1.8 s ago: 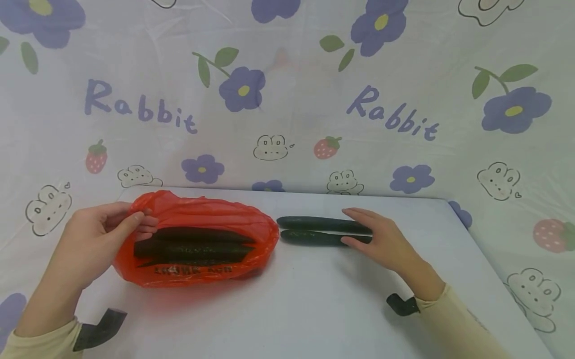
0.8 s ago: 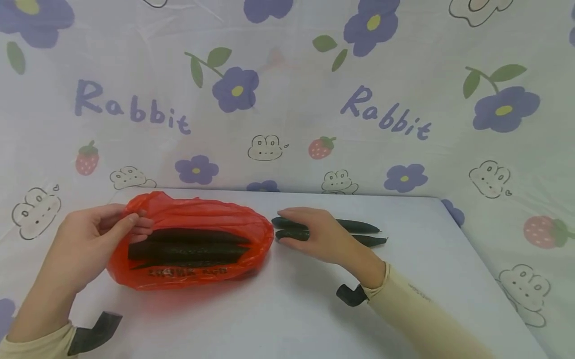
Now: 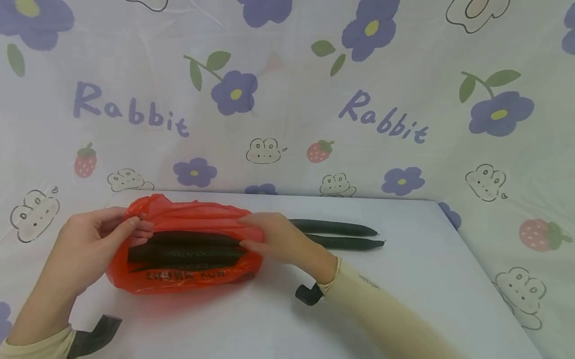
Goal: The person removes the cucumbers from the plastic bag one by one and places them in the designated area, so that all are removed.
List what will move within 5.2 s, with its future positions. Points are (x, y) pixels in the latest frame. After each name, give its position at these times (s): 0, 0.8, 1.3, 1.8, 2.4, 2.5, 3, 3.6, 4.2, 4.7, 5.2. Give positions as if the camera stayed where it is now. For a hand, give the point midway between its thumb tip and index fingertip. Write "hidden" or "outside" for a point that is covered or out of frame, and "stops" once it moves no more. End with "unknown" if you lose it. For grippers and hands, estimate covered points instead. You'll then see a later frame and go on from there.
green cucumber: (192, 258) (192, 258) (192, 258) (192, 258) (191, 258) (191, 258) (191, 257) (191, 255) (195, 242) (198, 238) (206, 234)
right hand: (247, 229) (219, 242) (209, 247) (211, 250) (212, 253) (211, 254) (213, 252) (215, 249) (214, 238) (220, 231) (237, 225)

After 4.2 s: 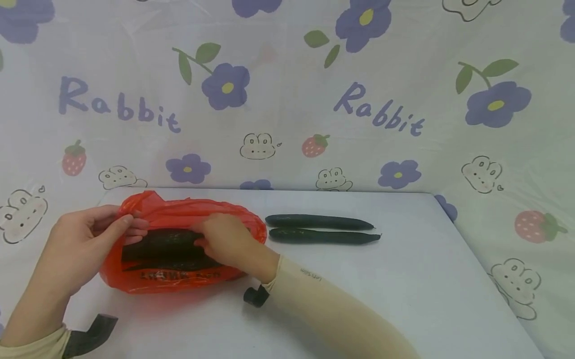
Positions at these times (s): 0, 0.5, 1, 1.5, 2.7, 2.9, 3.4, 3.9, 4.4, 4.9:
green cucumber: (187, 240) (191, 237) (199, 232) (205, 233) (265, 232) (274, 230) (292, 226) (307, 227) (321, 231) (321, 241)
right hand: (208, 235) (214, 229) (232, 223) (242, 224) (287, 227) (294, 225) (311, 224) (325, 226) (338, 230) (337, 238)

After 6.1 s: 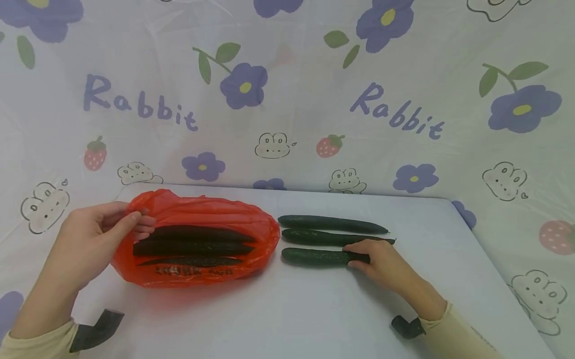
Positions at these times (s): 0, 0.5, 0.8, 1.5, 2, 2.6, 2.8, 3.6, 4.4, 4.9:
right hand: (347, 249) (347, 248) (347, 248) (344, 244) (342, 240) (319, 229) (307, 226) (271, 221) (240, 224) (228, 225)

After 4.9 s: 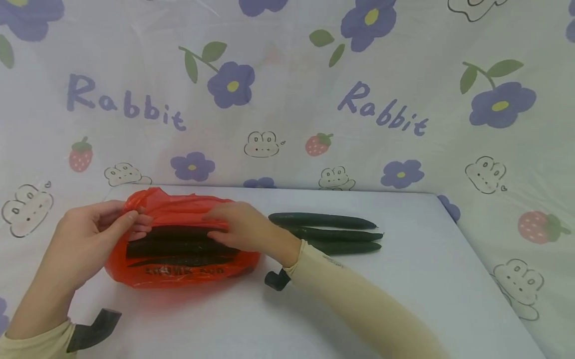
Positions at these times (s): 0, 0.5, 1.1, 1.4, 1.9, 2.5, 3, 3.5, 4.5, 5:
long green cucumber: (183, 247) (183, 247) (183, 247) (184, 248) (183, 247) (184, 246) (184, 241) (186, 236) (200, 232) (214, 231)
right hand: (218, 224) (205, 232) (207, 243) (212, 246) (213, 243) (212, 242) (211, 239) (213, 233) (227, 226) (243, 222)

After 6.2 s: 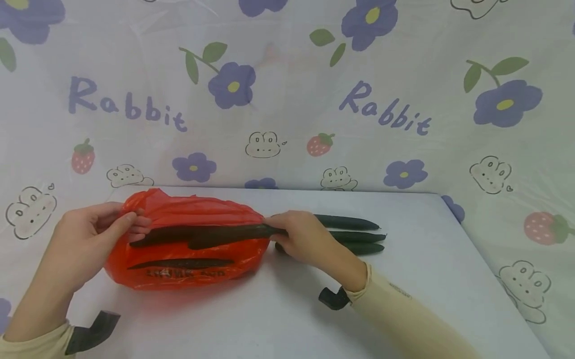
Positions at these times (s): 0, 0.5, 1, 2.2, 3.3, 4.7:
long green cucumber: (254, 231) (271, 233) (287, 236) (325, 243) (337, 259) (341, 266)
right hand: (273, 227) (289, 229) (304, 230) (337, 236) (345, 250) (350, 256)

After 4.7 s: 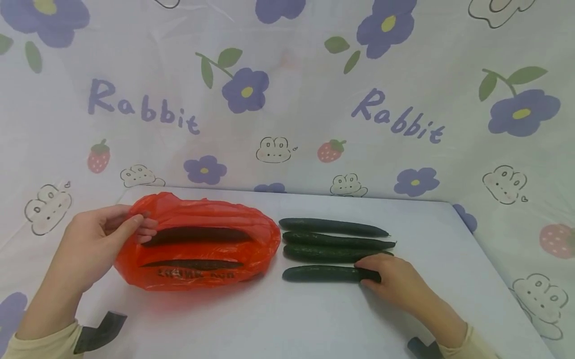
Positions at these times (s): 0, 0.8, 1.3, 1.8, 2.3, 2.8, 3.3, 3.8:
right hand: (358, 265) (326, 236) (282, 234) (257, 237) (239, 241) (236, 252) (242, 263) (240, 262)

